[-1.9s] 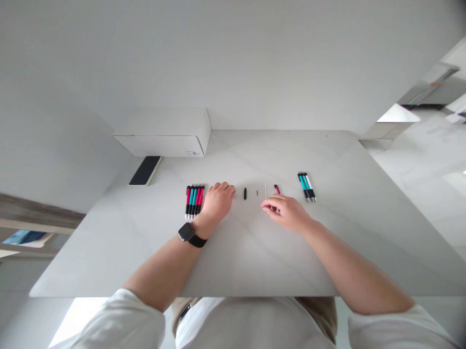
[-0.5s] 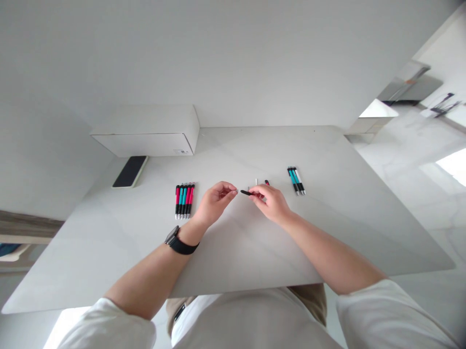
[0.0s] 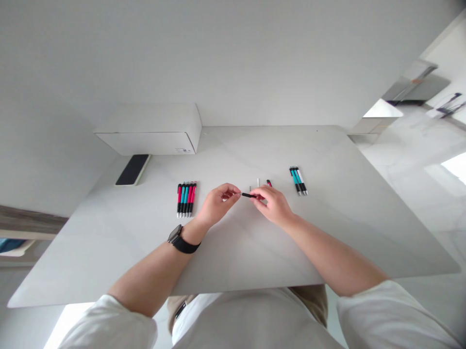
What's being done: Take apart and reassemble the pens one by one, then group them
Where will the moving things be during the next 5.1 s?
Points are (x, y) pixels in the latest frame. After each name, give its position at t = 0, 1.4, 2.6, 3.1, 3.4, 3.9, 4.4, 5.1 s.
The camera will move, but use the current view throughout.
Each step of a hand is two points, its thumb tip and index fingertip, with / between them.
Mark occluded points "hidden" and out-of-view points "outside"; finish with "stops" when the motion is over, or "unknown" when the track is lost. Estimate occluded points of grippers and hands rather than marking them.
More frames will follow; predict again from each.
black pen grip: (247, 195) (248, 196) (247, 200) (240, 190) (241, 191) (242, 191) (245, 194) (240, 185)
left hand: (240, 195)/(240, 193) (241, 197)/(240, 196) (245, 203)/(245, 201) (238, 194)/(237, 193) (237, 194)/(237, 193) (239, 195)/(239, 194) (242, 197)/(242, 196) (237, 190)/(237, 191)
right hand: (253, 199)/(250, 196) (255, 200)/(252, 197) (254, 201)/(249, 199) (256, 189)/(254, 185) (253, 190)/(252, 187) (258, 187)/(256, 187) (255, 190)/(253, 190) (260, 198)/(258, 198)

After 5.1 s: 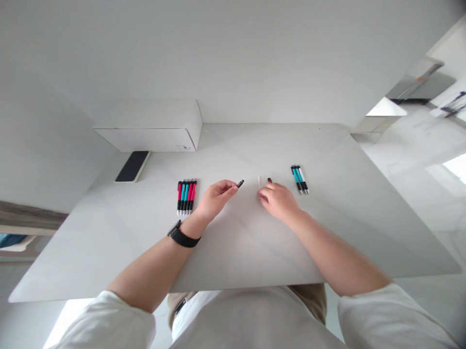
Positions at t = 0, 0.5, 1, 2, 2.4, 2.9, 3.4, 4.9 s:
pink pen barrel: (270, 180) (270, 180) (270, 180) (270, 180) (270, 180) (270, 180) (270, 180) (238, 183)
black pen grip: (240, 183) (240, 183) (238, 181) (247, 193) (248, 195) (246, 193) (247, 200) (246, 214)
white ink refill: (259, 185) (252, 203) (259, 195) (266, 184) (262, 189) (257, 189) (258, 199) (260, 214)
left hand: (238, 188)/(237, 189) (237, 188)/(237, 189) (235, 186)/(235, 187) (244, 197)/(243, 195) (245, 198)/(245, 198) (245, 196)/(243, 196) (242, 202)/(244, 202) (238, 191)/(238, 189)
right hand: (261, 197)/(259, 197) (266, 203)/(259, 199) (268, 203)/(263, 202) (261, 188)/(259, 187) (255, 194)/(251, 192) (262, 187)/(262, 188) (274, 186)/(276, 185) (272, 185)/(267, 179)

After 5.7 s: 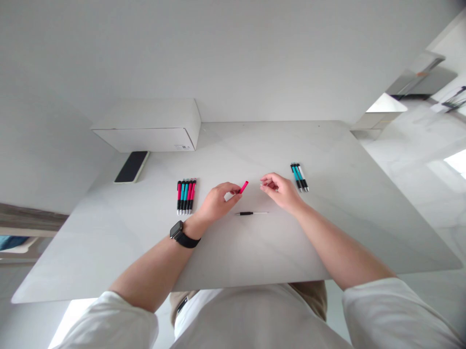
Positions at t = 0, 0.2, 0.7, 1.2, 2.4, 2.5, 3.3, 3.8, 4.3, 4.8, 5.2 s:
pink pen barrel: (242, 188) (245, 192) (249, 195) (250, 194) (272, 176) (272, 176) (267, 184) (258, 193) stops
black pen grip: (246, 213) (246, 213) (246, 213) (246, 213) (248, 205) (246, 197) (238, 186) (244, 192) stops
white ink refill: (260, 212) (260, 212) (260, 212) (260, 212) (261, 207) (259, 198) (251, 185) hidden hidden hidden hidden
left hand: (240, 195)/(241, 193) (242, 197)/(244, 196) (244, 201)/(247, 199) (244, 200)/(247, 198) (244, 205)/(247, 205) (242, 198)/(244, 196) (235, 189)/(236, 187) (241, 195)/(242, 193) (241, 196)/(243, 194) (240, 193)/(241, 194) (239, 192)/(240, 193)
right hand: (261, 187)/(261, 182) (260, 189)/(260, 189) (259, 190)/(258, 190) (255, 197)/(254, 189) (275, 174)/(274, 171) (272, 176)/(271, 173) (264, 186)/(260, 185) (258, 195)/(254, 194) stops

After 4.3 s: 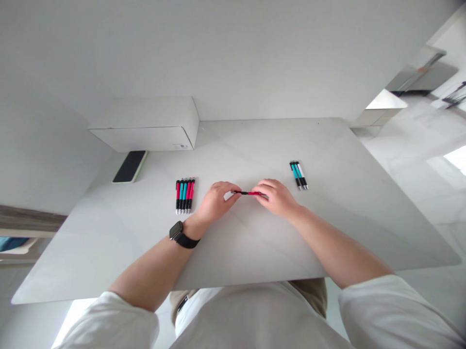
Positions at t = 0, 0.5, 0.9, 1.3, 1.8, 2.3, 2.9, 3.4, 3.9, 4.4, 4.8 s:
pink pen barrel: (256, 194) (256, 192) (256, 193) (257, 193) (257, 193) (257, 192) (256, 193) (256, 194) (254, 183) (277, 178) (275, 180)
black pen grip: (243, 193) (244, 192) (243, 192) (244, 191) (243, 191) (243, 191) (243, 192) (243, 193) (238, 185) (277, 194) (276, 194)
silver pen tip: hidden hidden hidden hidden hidden (235, 191) hidden hidden hidden (277, 203) (275, 203)
left hand: (240, 195)/(242, 193) (239, 192)/(240, 193) (238, 191)/(239, 192) (238, 192)/(240, 192) (238, 193)/(240, 190) (240, 194)/(241, 187) (239, 194)/(241, 191) (239, 194)/(241, 192) (235, 187)/(237, 188) (237, 191)/(242, 189) (239, 192)/(243, 192)
right hand: (255, 195)/(252, 195) (256, 195)/(252, 194) (256, 194)/(252, 193) (257, 194)/(252, 193) (256, 195)/(252, 194) (257, 194)/(252, 193) (255, 195)/(252, 194) (254, 196)/(251, 196) (262, 184)/(261, 178) (278, 168)/(278, 163) (276, 170)/(277, 166)

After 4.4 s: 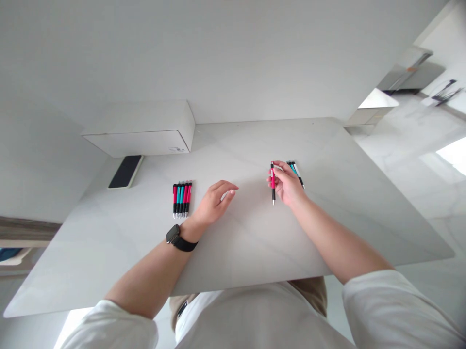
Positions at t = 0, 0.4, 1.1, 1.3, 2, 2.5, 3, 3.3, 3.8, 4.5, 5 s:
pink pen barrel: (273, 178) (272, 180) (271, 181) (272, 181) (276, 178) (319, 159) (306, 166) (310, 173) (300, 171) (289, 174) (288, 173)
black pen grip: (274, 194) (273, 194) (271, 195) (272, 195) (277, 193) (321, 174) (319, 180) (318, 182) (304, 181) (291, 184) (291, 184)
silver pen tip: (274, 203) (272, 203) (272, 204) (273, 203) (277, 201) (321, 181) hidden hidden hidden hidden hidden
teal pen with black grip: (290, 166) (290, 166) (290, 166) (290, 166) (290, 166) (290, 166) (290, 166) (290, 166) (290, 166) (285, 174) (276, 173)
teal pen with black grip: (294, 171) (294, 171) (294, 171) (294, 171) (294, 171) (294, 171) (294, 171) (294, 171) (294, 171) (288, 175) (277, 173)
white pen with black grip: (299, 174) (299, 174) (299, 174) (299, 174) (299, 174) (299, 174) (299, 174) (299, 174) (299, 174) (291, 174) (280, 170)
left hand: (234, 192)/(239, 190) (236, 194)/(240, 193) (237, 194)/(240, 195) (237, 194)/(240, 195) (237, 195)/(240, 195) (238, 197)/(241, 196) (238, 199)/(241, 198) (238, 199)/(242, 198) (238, 200)/(242, 198) (238, 200)/(242, 199) (223, 187)/(227, 185)
right hand: (274, 168)/(274, 163) (272, 170)/(273, 166) (271, 171)/(272, 167) (272, 170)/(273, 167) (276, 168)/(276, 164) (319, 149)/(324, 143) (303, 167)/(303, 165) (309, 172)/(310, 170) (302, 172)/(298, 169) (289, 176)/(287, 172) (278, 177)/(276, 174)

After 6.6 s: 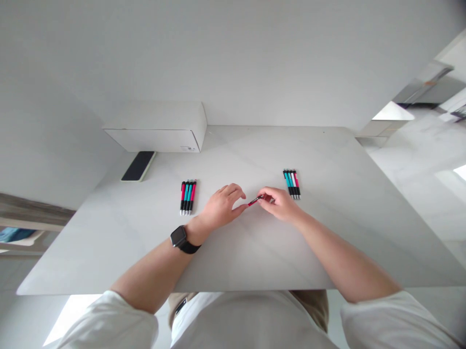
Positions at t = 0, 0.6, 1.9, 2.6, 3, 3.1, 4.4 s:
pink pen with black grip: (252, 203) (252, 192) stops
left hand: (245, 205)/(246, 199) (240, 196)/(241, 194) (239, 194)/(240, 192) (239, 193)/(240, 192) (239, 194)/(240, 191) (239, 193)/(240, 191) (240, 199)/(247, 194)
right hand: (258, 202)/(258, 201) (265, 190)/(265, 193) (263, 193)/(263, 191) (264, 192)/(262, 195) (263, 193)/(263, 188) (264, 192)/(263, 189) (266, 190)/(265, 187)

